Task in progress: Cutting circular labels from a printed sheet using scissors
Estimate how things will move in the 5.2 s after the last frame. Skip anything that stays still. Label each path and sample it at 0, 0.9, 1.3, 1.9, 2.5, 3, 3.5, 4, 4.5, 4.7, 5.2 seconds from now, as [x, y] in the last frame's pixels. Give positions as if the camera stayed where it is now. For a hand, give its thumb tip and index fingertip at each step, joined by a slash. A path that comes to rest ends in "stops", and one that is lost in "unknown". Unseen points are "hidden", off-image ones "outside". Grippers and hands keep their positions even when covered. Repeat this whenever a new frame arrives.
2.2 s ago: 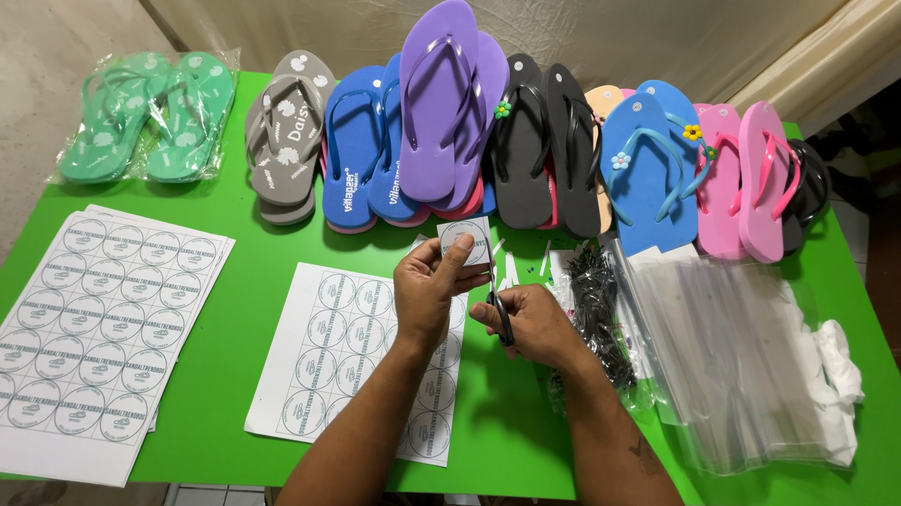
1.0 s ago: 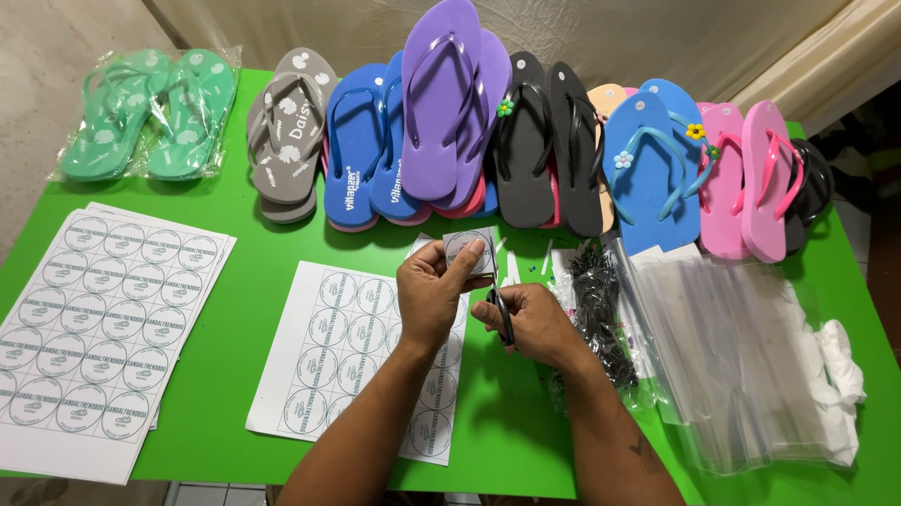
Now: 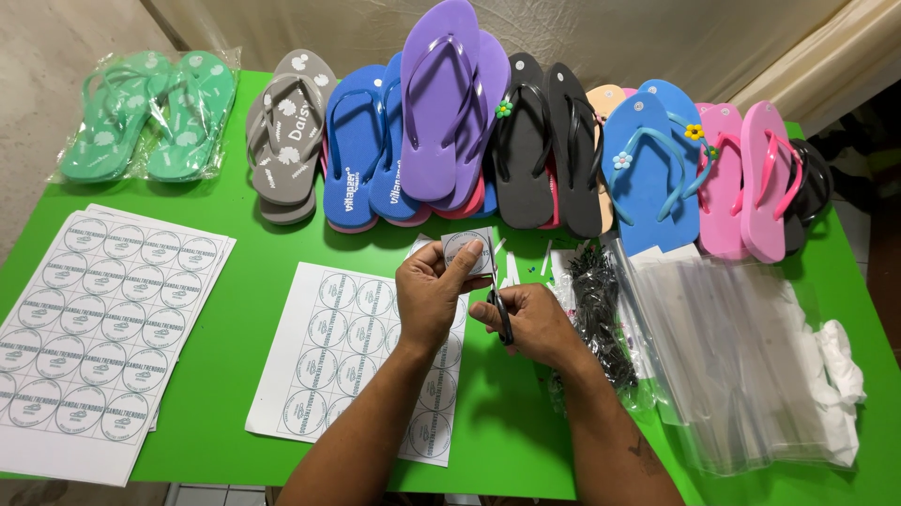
black-handled scissors: [500, 304] [501, 306] [502, 306] [501, 302] [501, 296] [554, 261] [547, 261] [552, 267] [538, 267] [527, 272] [574, 265]
small square paper label: [467, 253] [470, 260] [472, 260] [470, 260] [470, 258] [419, 228] [435, 253] [437, 253] [437, 253] [437, 253] hidden
printed sheet of circular labels: [359, 363] [359, 363] [359, 363] [359, 363] [359, 363] [359, 363] [359, 363] [359, 363] [358, 369] [370, 370] [461, 293]
left hand: [477, 244]/[473, 252] [479, 244]/[476, 253] [481, 245]/[479, 253] [479, 245]/[478, 251] [479, 244]/[476, 250] [421, 220]/[423, 226] [439, 253]/[425, 236] [456, 325]/[446, 283] [455, 328]/[446, 297] [460, 299]/[455, 289] [420, 219]/[358, 191]
right hand: [471, 305]/[490, 331] [471, 307]/[491, 331] [471, 302]/[490, 329] [470, 299]/[491, 328] [473, 294]/[494, 327] [538, 243]/[524, 288] [529, 247]/[519, 289] [532, 243]/[512, 270] [511, 254]/[504, 262] [485, 283]/[499, 262] [530, 262]/[563, 242]

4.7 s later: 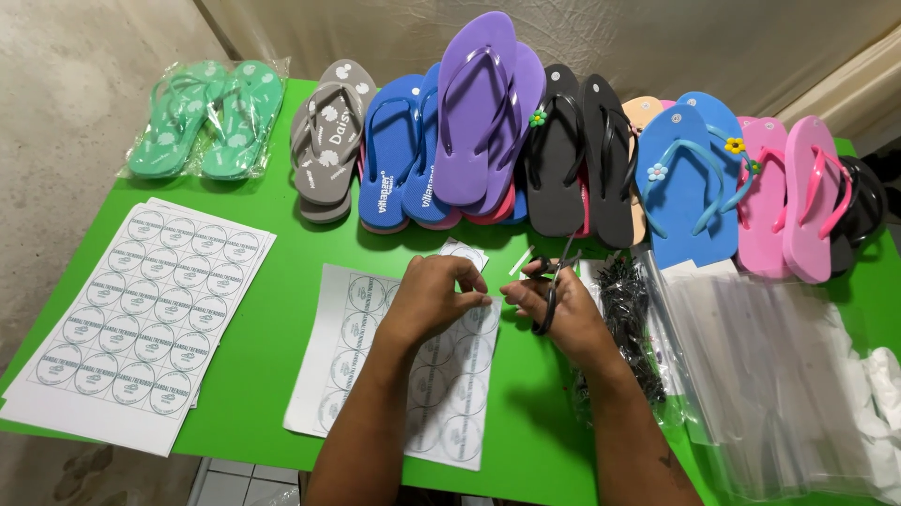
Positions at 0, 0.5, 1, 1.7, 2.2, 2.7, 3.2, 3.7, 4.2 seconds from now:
black-handled scissors: [555, 280] [602, 274] [647, 269] [661, 269] [625, 264] [599, 267] [567, 283] [517, 323] [527, 314]
printed sheet of circular labels: [397, 365] [488, 296] [514, 293] [552, 251] [489, 198] [472, 215] [438, 221] [441, 214] [455, 221]
left hand: [487, 303]/[482, 293] [452, 222]/[394, 194] [459, 239]/[446, 246] [531, 296]/[531, 296] [498, 262]/[499, 260] [492, 251]/[502, 269] [480, 240]/[496, 263] [483, 252]/[469, 247] [505, 251]/[488, 236]
right hand: [512, 288]/[526, 269] [558, 269]/[593, 252] [593, 259]/[622, 240] [616, 242]/[658, 231] [581, 254]/[617, 245] [553, 262]/[591, 237] [527, 286]/[529, 288] [491, 325]/[503, 346] [497, 311]/[514, 355]

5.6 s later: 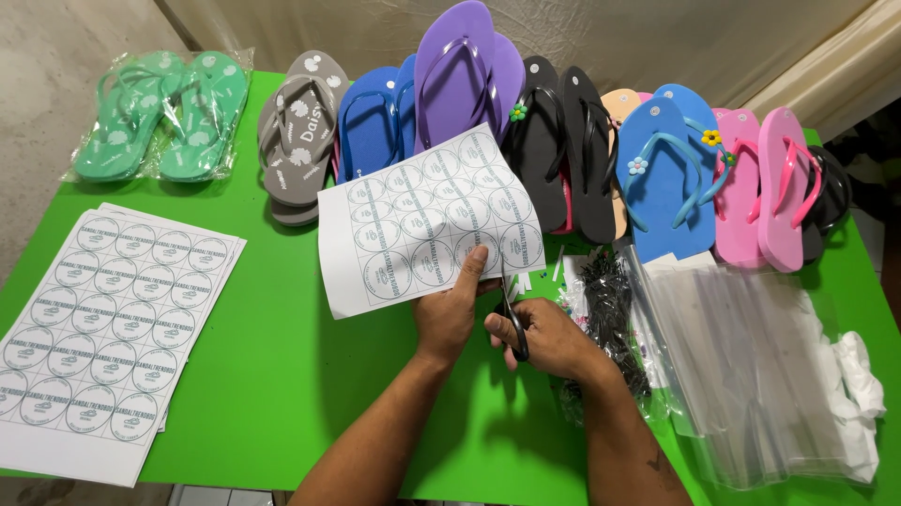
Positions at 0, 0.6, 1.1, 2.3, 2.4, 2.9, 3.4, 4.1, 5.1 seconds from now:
left hand: [485, 243]/[471, 235] [483, 248]/[471, 238] [481, 247]/[467, 235] [493, 254]/[482, 246] [493, 253]/[482, 244] [493, 252]/[478, 241] [495, 253]/[479, 242] [491, 252]/[474, 245] [495, 259]/[480, 249]

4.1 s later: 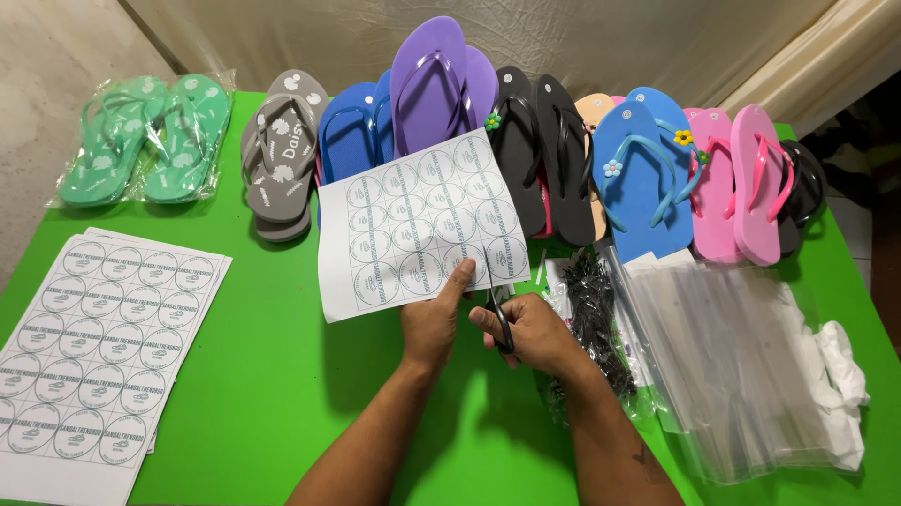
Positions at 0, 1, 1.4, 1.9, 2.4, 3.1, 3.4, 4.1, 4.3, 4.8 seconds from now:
black-handled scissors: [497, 306] [498, 305] [504, 304] [504, 303] [504, 302] [507, 302] [508, 302] [512, 299] stops
printed sheet of circular labels: [422, 226] [426, 229] [430, 230] [430, 229] [431, 229] [434, 230] [433, 231] [440, 233] stops
left hand: [471, 260]/[455, 254] [476, 266]/[461, 257] [483, 272]/[466, 256] [480, 274]/[465, 258] [480, 287]/[464, 271] [482, 294]/[463, 276] [482, 288]/[463, 271] [489, 287]/[476, 283] [489, 284]/[477, 283] [487, 297]/[476, 296]
right hand: [469, 310]/[489, 349] [470, 307]/[492, 348] [475, 302]/[492, 343] [475, 301]/[495, 344] [477, 299]/[496, 344] [480, 292]/[497, 343] [480, 295]/[497, 343] [484, 289]/[498, 337] stops

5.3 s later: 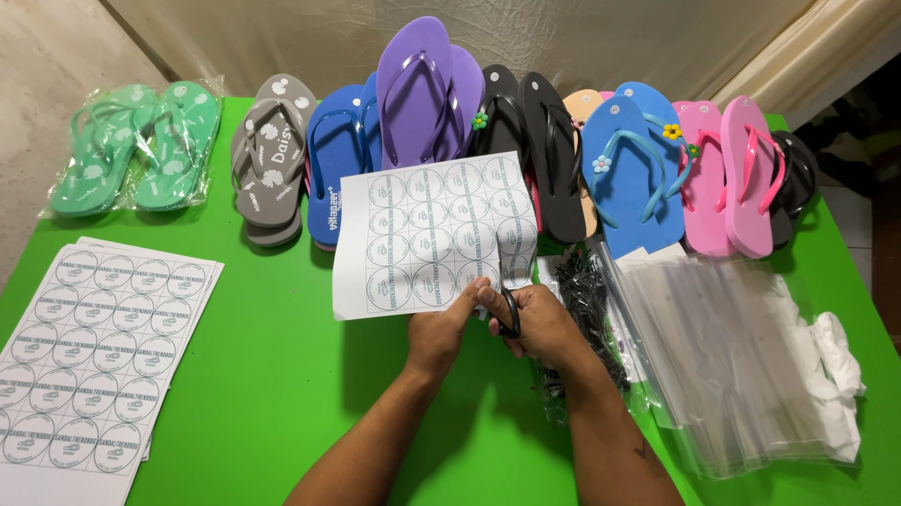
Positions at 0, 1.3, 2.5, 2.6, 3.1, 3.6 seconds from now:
left hand: [483, 287]/[474, 290] [489, 302]/[475, 304] [476, 281]/[475, 302] [477, 264]/[472, 279] [489, 285]/[475, 284] [483, 287]/[481, 289]
right hand: [478, 284]/[491, 332] [488, 278]/[496, 330] [491, 271]/[498, 326] [489, 272]/[498, 326] [493, 268]/[514, 327] [491, 274]/[521, 332]

